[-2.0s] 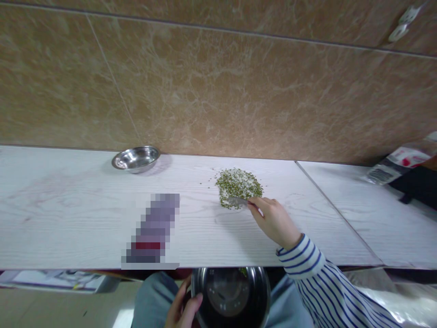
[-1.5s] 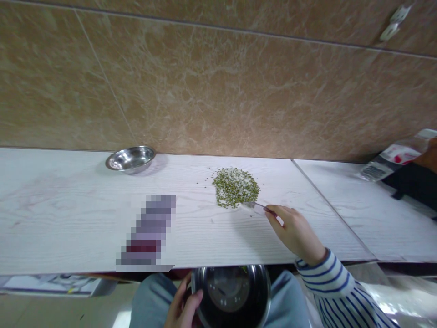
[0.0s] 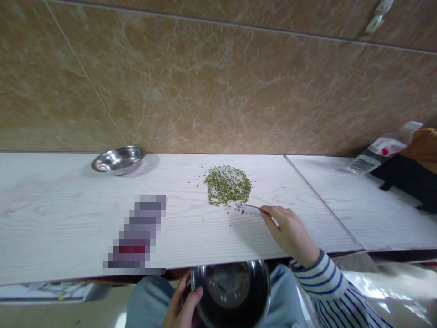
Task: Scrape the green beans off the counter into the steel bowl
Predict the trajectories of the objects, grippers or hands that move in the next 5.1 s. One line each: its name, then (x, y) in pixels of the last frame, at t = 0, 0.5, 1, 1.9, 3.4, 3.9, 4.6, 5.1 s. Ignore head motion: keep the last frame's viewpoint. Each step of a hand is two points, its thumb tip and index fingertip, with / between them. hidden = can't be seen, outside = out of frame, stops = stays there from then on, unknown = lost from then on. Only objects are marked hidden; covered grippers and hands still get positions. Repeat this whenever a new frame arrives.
small metal knife: (254, 207) (259, 206) (257, 212) (262, 215) (259, 208) (254, 212) (254, 208) (249, 207)
right hand: (264, 212)/(258, 211) (269, 213)/(262, 212) (268, 219)/(262, 218) (273, 223)/(267, 221) (270, 216)/(263, 215) (264, 217)/(258, 217) (264, 214)/(257, 213) (257, 213)/(252, 212)

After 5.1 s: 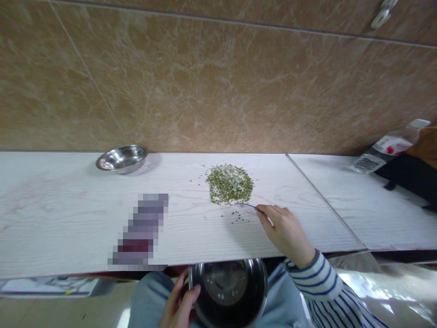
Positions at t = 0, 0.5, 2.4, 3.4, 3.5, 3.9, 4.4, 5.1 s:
large steel bowl: (227, 290) (224, 291) (234, 296) (228, 296) (229, 296) (231, 297) (237, 297) (238, 298)
small metal knife: (251, 206) (241, 209) (245, 216) (232, 228) (233, 230) (234, 240) (241, 253) (253, 234)
small bunch of green beans: (238, 218) (238, 218) (238, 218) (229, 235) (230, 237) (232, 245) (243, 257) (249, 252)
left hand: (195, 281)/(189, 269) (188, 284)/(185, 270) (198, 283)/(195, 266) (193, 286)/(190, 269) (194, 286)/(191, 270) (195, 286)/(193, 270) (202, 287)/(199, 269) (203, 288)/(200, 270)
right hand: (259, 211)/(254, 211) (250, 213)/(245, 212) (255, 224)/(248, 222) (245, 227)/(239, 229) (244, 229)/(238, 230) (247, 236)/(241, 238) (253, 248)/(246, 250) (265, 242)/(259, 239)

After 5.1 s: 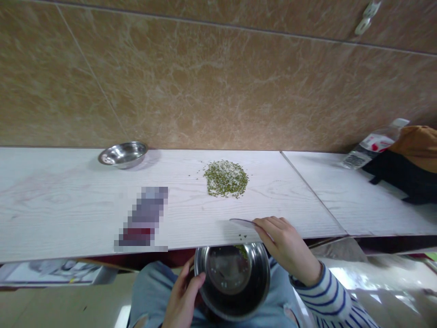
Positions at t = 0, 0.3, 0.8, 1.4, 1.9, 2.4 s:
large steel bowl: (232, 278) (233, 279) (231, 281) (226, 283) (225, 285) (227, 287)
small metal knife: (246, 221) (243, 230) (236, 242) (235, 242) (237, 241) (243, 237)
small bunch of green beans: (242, 237) (242, 237) (236, 249) (230, 249) (229, 250) (231, 253)
left hand: (200, 269)/(198, 255) (200, 271)/(198, 258) (198, 274)/(197, 260) (192, 278)/(191, 263) (193, 281)/(191, 264) (195, 282)/(193, 265)
right hand: (257, 227)/(251, 226) (255, 236)/(248, 234) (250, 249)/(242, 247) (249, 247)/(241, 247) (250, 246)/(243, 244) (256, 245)/(251, 242)

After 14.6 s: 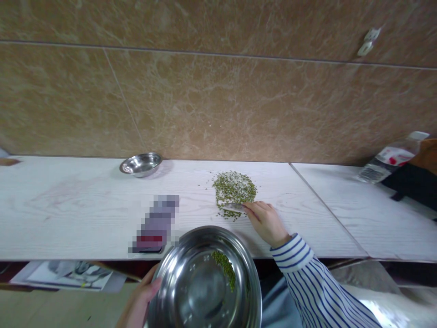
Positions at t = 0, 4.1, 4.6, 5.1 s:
large steel bowl: (205, 286) hidden hidden (218, 299)
right hand: (246, 209)/(240, 207) (249, 210)/(243, 208) (247, 213)/(241, 212) (249, 216)/(244, 215)

